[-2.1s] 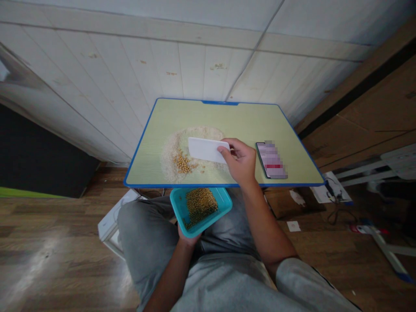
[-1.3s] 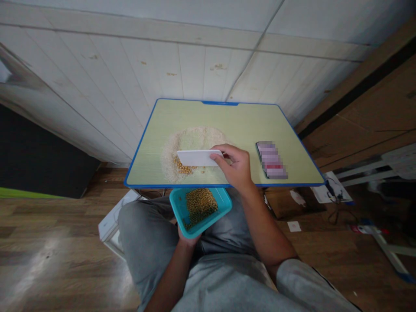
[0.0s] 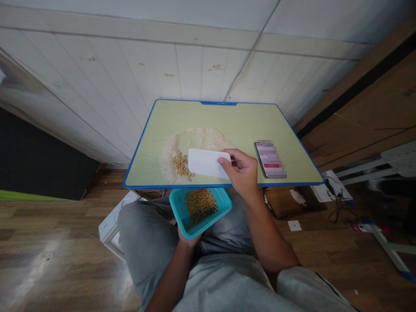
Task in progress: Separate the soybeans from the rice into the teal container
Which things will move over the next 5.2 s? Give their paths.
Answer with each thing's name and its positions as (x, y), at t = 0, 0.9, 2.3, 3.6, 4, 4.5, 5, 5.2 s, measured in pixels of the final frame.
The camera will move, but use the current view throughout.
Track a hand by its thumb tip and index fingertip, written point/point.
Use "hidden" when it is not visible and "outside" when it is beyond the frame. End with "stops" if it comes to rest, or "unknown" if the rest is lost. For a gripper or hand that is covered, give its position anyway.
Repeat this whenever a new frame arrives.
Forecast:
white plastic scraper card: (209, 164) (206, 168) (216, 167) (234, 164) (232, 166) (231, 163) (225, 164) (224, 165)
right hand: (219, 159)/(217, 158) (218, 164)/(216, 166) (229, 165)/(229, 164) (247, 163)/(247, 162) (245, 164)/(244, 162) (244, 163)/(243, 162) (237, 164)/(236, 162) (236, 164)/(236, 161)

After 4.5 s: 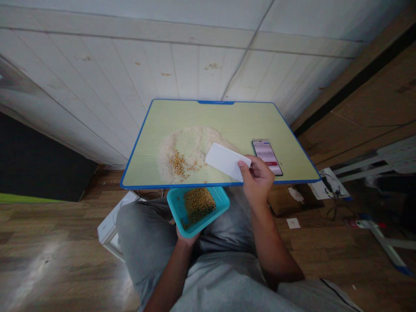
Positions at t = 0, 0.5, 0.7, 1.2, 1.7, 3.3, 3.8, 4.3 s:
white plastic scraper card: (228, 162) (222, 163) (220, 164) (218, 165) (213, 170) (209, 172) (211, 172) (214, 170)
right hand: (240, 162)/(240, 160) (234, 162)/(233, 161) (232, 163)/(232, 160) (230, 163)/(229, 161) (226, 167)/(225, 166) (220, 170)/(219, 170) (223, 169)/(222, 169) (224, 168)/(228, 166)

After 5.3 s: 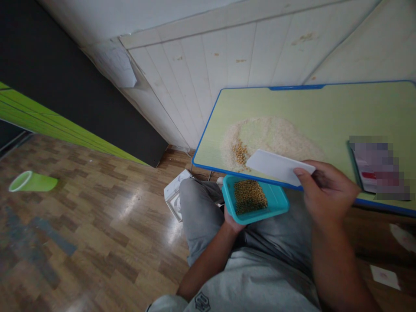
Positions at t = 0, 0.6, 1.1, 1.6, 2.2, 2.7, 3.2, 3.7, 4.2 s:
white plastic scraper card: (278, 167) (279, 168) (275, 172) (268, 169) (267, 168) (270, 171) (279, 170) (283, 162) (282, 167)
right hand: (293, 167)/(298, 166) (294, 168)/(296, 167) (291, 171)/(293, 172) (282, 169)/(283, 167) (282, 169)/(283, 167) (285, 171)/(285, 171) (295, 169)/(297, 170) (301, 163)/(304, 162) (297, 168)/(300, 166)

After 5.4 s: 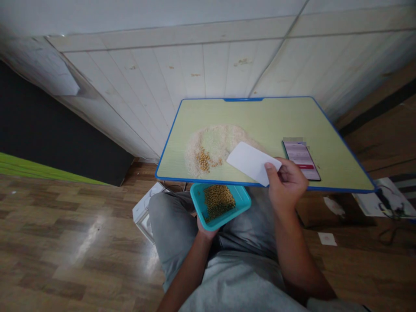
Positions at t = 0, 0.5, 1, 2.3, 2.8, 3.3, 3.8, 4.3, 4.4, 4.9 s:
white plastic scraper card: (253, 163) (253, 163) (255, 163) (250, 158) (247, 159) (243, 159) (241, 162) (240, 163) (240, 165) (239, 168)
right hand: (266, 163)/(268, 162) (266, 163)/(268, 162) (269, 161)/(272, 161) (260, 158)/(267, 155) (257, 159)/(261, 156) (253, 160)/(257, 156) (251, 160)/(256, 158) (251, 161)/(255, 159) (250, 162)/(254, 161) (249, 165)/(252, 165)

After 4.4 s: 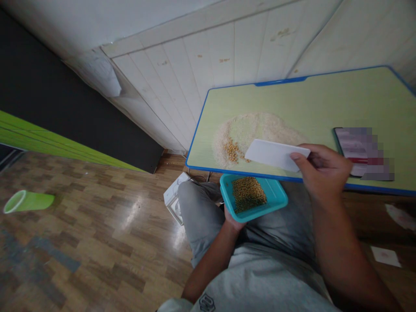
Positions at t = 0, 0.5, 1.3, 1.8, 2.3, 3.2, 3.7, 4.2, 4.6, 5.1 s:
white plastic scraper card: (276, 155) (274, 159) (277, 158) (271, 161) (282, 152) (269, 156) (269, 162) (268, 163) (285, 151) (275, 155)
right hand: (289, 152)/(295, 151) (287, 155)/(292, 155) (291, 155)/(298, 154) (285, 159)/(289, 158) (297, 150)/(302, 149) (282, 154)/(287, 153) (283, 159)/(286, 159) (283, 160)/(287, 159) (301, 147)/(305, 147) (289, 151)/(293, 151)

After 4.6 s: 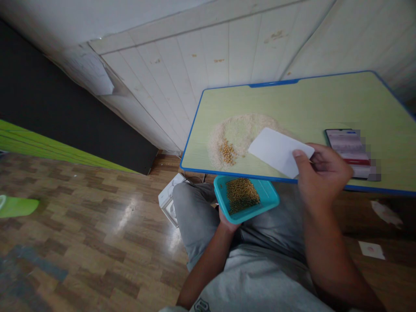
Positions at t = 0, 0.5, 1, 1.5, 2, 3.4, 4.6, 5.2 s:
white plastic scraper card: (279, 153) (269, 157) (259, 158) (263, 157) (259, 162) (257, 163) (251, 167) (254, 164)
right hand: (294, 149)/(298, 149) (282, 152)/(286, 153) (273, 157)/(275, 155) (277, 155)/(279, 154) (272, 158)/(274, 157) (270, 161)/(271, 160) (263, 164)/(263, 164) (266, 163)/(268, 161)

